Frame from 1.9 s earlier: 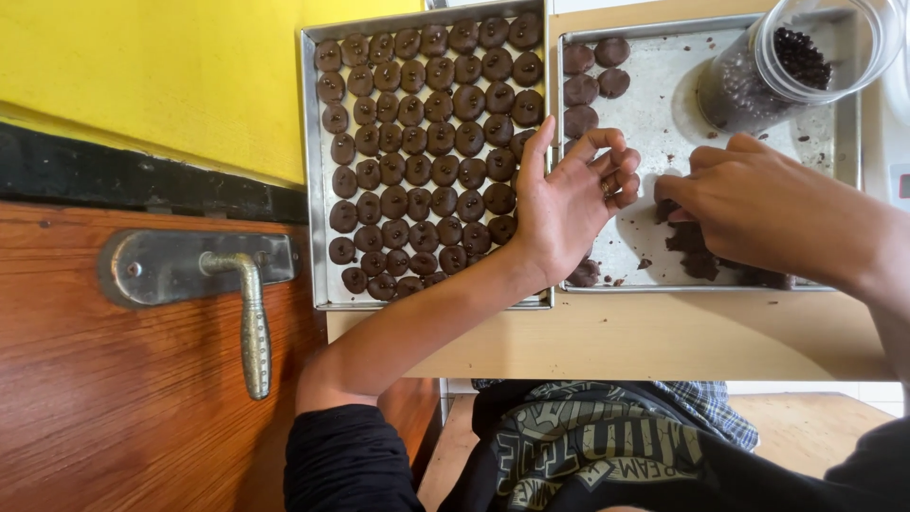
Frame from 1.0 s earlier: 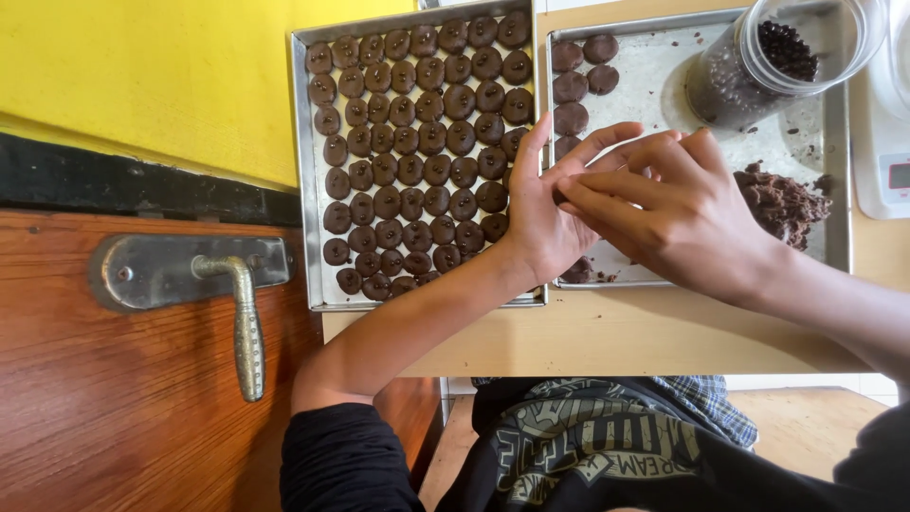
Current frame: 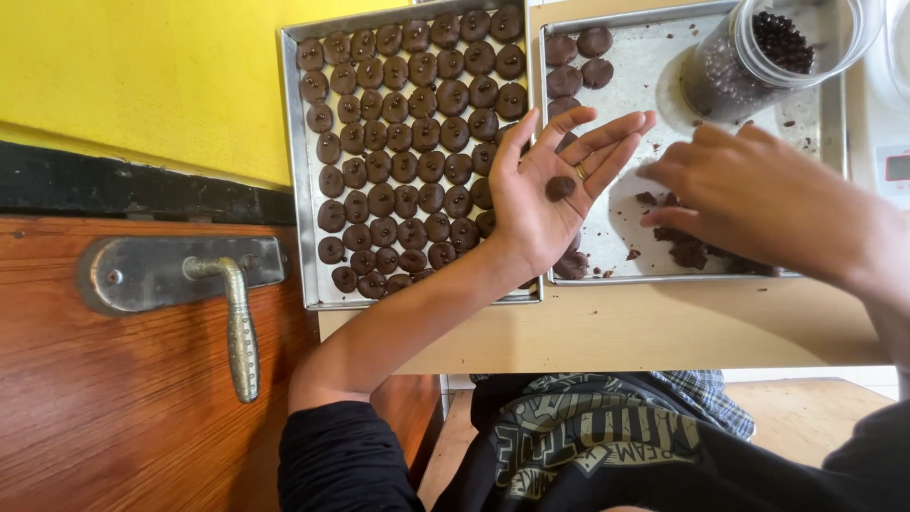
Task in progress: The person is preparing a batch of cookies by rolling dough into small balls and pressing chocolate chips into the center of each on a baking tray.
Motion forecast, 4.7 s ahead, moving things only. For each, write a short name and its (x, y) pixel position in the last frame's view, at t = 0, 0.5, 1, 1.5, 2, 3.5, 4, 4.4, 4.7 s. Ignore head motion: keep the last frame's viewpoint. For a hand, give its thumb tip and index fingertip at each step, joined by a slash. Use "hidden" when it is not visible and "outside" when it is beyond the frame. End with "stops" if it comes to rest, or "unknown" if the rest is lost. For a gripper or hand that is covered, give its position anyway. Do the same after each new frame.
chocolate cookie dough piece: (560, 188) (567, 193) (562, 188) hidden hidden (574, 203) hidden hidden hidden
left hand: (536, 109)/(590, 120) (547, 113)/(599, 127) (541, 118)/(580, 127) (560, 121)/(612, 128) (552, 119)/(602, 125) (488, 94)/(637, 87) (498, 106)/(635, 111) (502, 111)/(651, 116) (502, 102)/(650, 109)
right hand: (654, 230)/(642, 179) (684, 198)/(684, 224) (709, 171)/(678, 171) (582, 195)/(564, 192) (601, 184)/(565, 195) (580, 286)/(553, 230) (577, 279)/(550, 192) (599, 320)/(556, 230) (599, 301)/(542, 207)

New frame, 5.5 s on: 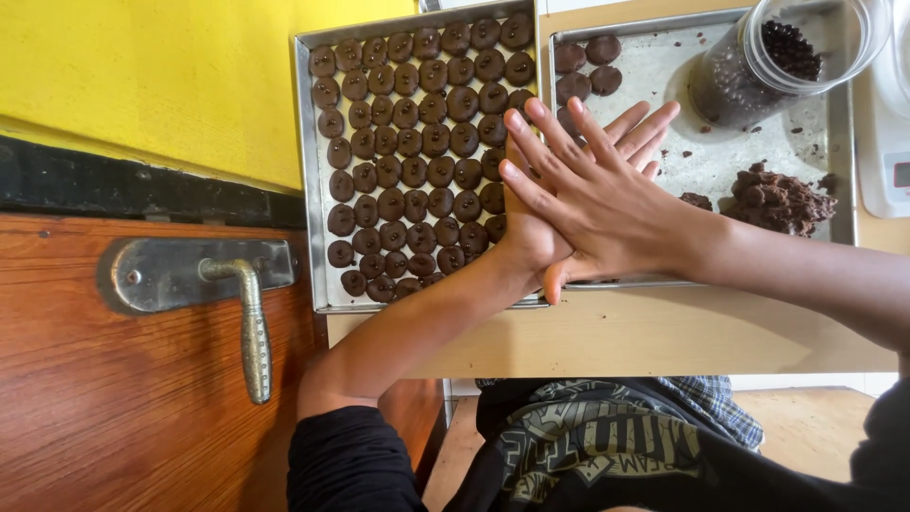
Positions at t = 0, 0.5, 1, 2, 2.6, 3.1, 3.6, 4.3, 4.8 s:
chocolate cookie dough piece: hidden (577, 204) (591, 172) (623, 100) (604, 113) stops
chocolate cookie dough piece: hidden hidden hidden hidden hidden hidden (688, 216) (673, 199) (680, 158)
left hand: (513, 106)/(642, 98) (509, 115)/(633, 114) (523, 123)/(654, 117) (663, 226)/(671, 243) (659, 246)/(685, 251) (613, 185)/(622, 190) (610, 177)/(622, 182) (581, 154)/(600, 165) (561, 137)/(594, 144)
right hand: (548, 301)/(490, 166) (667, 187)/(580, 45) (550, 316)/(502, 184) (630, 96)/(631, 69) (609, 130)/(618, 97) (674, 218)/(696, 179) (696, 221)/(722, 216) (682, 215)/(671, 189) (685, 150)/(689, 134)

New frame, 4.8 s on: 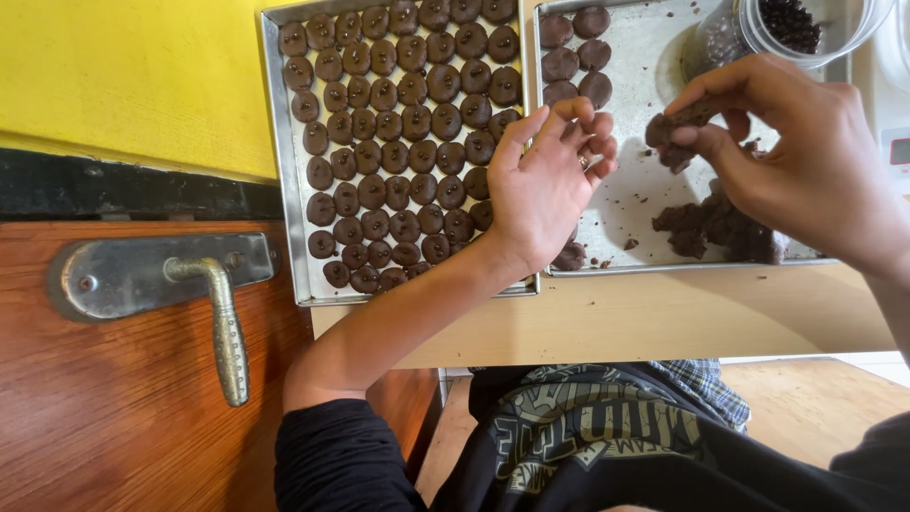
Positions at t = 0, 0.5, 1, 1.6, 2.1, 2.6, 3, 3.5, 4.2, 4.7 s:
chocolate cookie dough piece: (673, 137) (570, 178) (567, 186) (564, 195) (557, 185) (555, 188) (554, 190) (556, 216) (611, 146) (554, 180)
left hand: (545, 117)/(581, 124) (555, 96)/(638, 108) (559, 94)/(622, 103) (531, 94)/(626, 95) (521, 88)/(622, 88) (534, 95)/(607, 96) (522, 94)/(604, 92) (517, 91)/(603, 101) (534, 95)/(614, 100) (543, 94)/(629, 101)
right hand: (678, 128)/(682, 111) (592, 182)/(577, 166) (571, 220)/(558, 184) (595, 188)/(559, 174) (562, 217)/(568, 157) (542, 233)/(529, 195) (559, 207)/(549, 161) (578, 194)/(555, 204) (595, 170)/(596, 132) (575, 184)/(558, 152)

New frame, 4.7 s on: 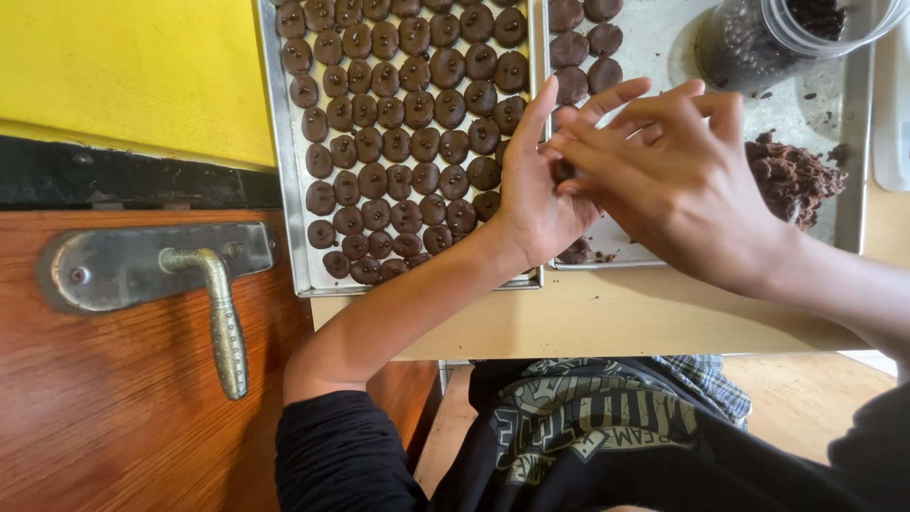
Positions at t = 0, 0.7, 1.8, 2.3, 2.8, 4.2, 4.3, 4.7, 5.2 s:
chocolate cookie dough piece: (563, 171) (577, 156) (572, 173) hidden hidden (578, 190) (595, 186) (648, 93) (611, 115)
left hand: (554, 80)/(645, 88) (520, 68)/(661, 86) (512, 77)/(616, 122) (512, 75)/(620, 101) (503, 83)/(614, 92) (504, 86)/(635, 77) (506, 87)/(630, 73) (658, 243)/(682, 280) (660, 302)/(673, 338)
right hand: (585, 175)/(569, 142) (587, 221)/(558, 125) (606, 241)/(543, 84) (542, 290)/(479, 141) (544, 179)/(531, 62) (582, 194)/(549, 158) (590, 204)/(575, 177) (640, 88)/(663, 70) (603, 133)/(595, 98)

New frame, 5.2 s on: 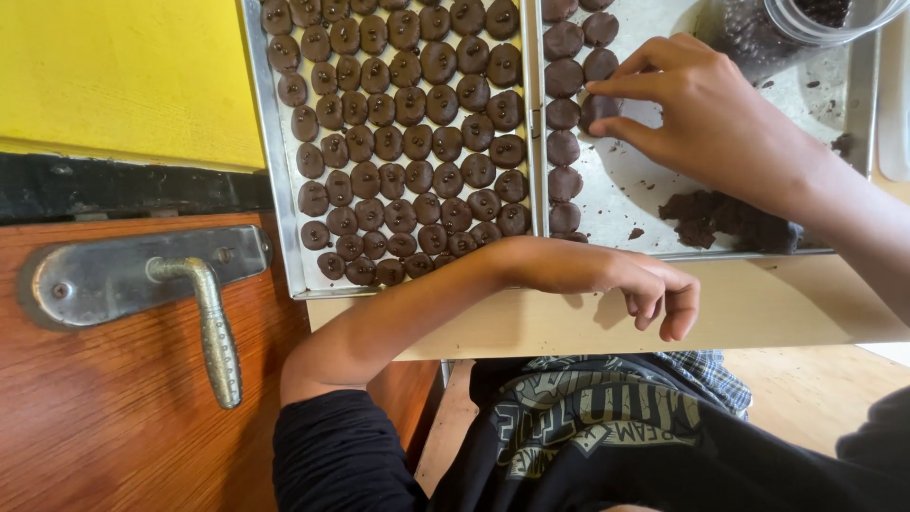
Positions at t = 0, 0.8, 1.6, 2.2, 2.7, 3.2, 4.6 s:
chocolate cookie dough piece: hidden hidden hidden hidden hidden (683, 179) (568, 182)
left hand: (654, 302)/(668, 339) (664, 296)/(691, 327) (660, 302)/(694, 320) (630, 197)/(658, 224) (565, 116)/(599, 133) (531, 94)/(577, 116) (560, 79)/(621, 86)
right hand: (596, 127)/(587, 90) (598, 128)/(589, 95) (603, 120)/(615, 93) (659, 172)/(659, 149) (715, 213)/(695, 191) (724, 191)/(704, 169) (587, 190)/(572, 164)

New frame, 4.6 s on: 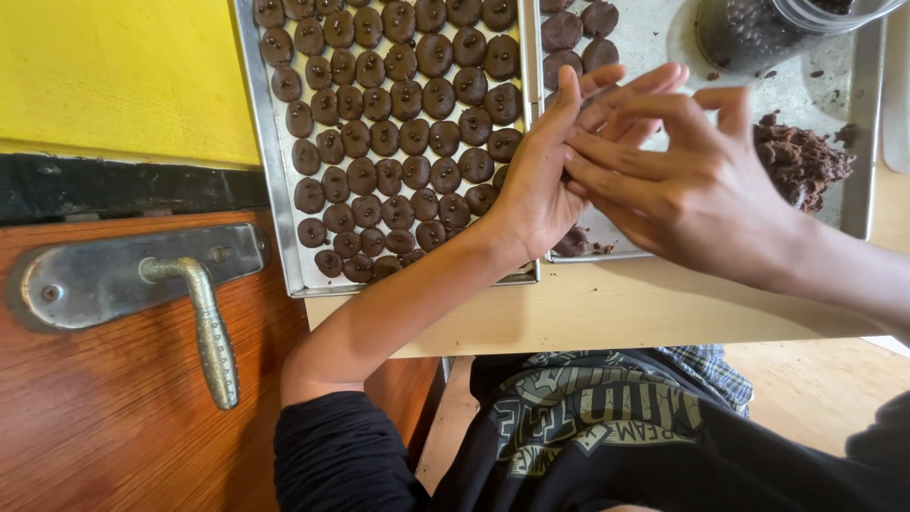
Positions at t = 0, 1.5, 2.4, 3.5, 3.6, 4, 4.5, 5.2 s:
chocolate cookie dough piece: (570, 176) hidden hidden hidden (594, 185) hidden hidden hidden
left hand: (563, 69)/(625, 77) (518, 66)/(631, 54) (515, 59)/(655, 58) (500, 64)/(668, 79) (483, 56)/(676, 59) (491, 58)/(669, 59) (493, 63)/(660, 68) (506, 57)/(670, 57)
right hand: (590, 184)/(574, 158) (557, 208)/(543, 169) (583, 178)/(559, 180) (597, 263)/(553, 155) (610, 298)/(567, 209) (657, 285)/(597, 183) (615, 286)/(555, 174) (560, 284)/(502, 122)

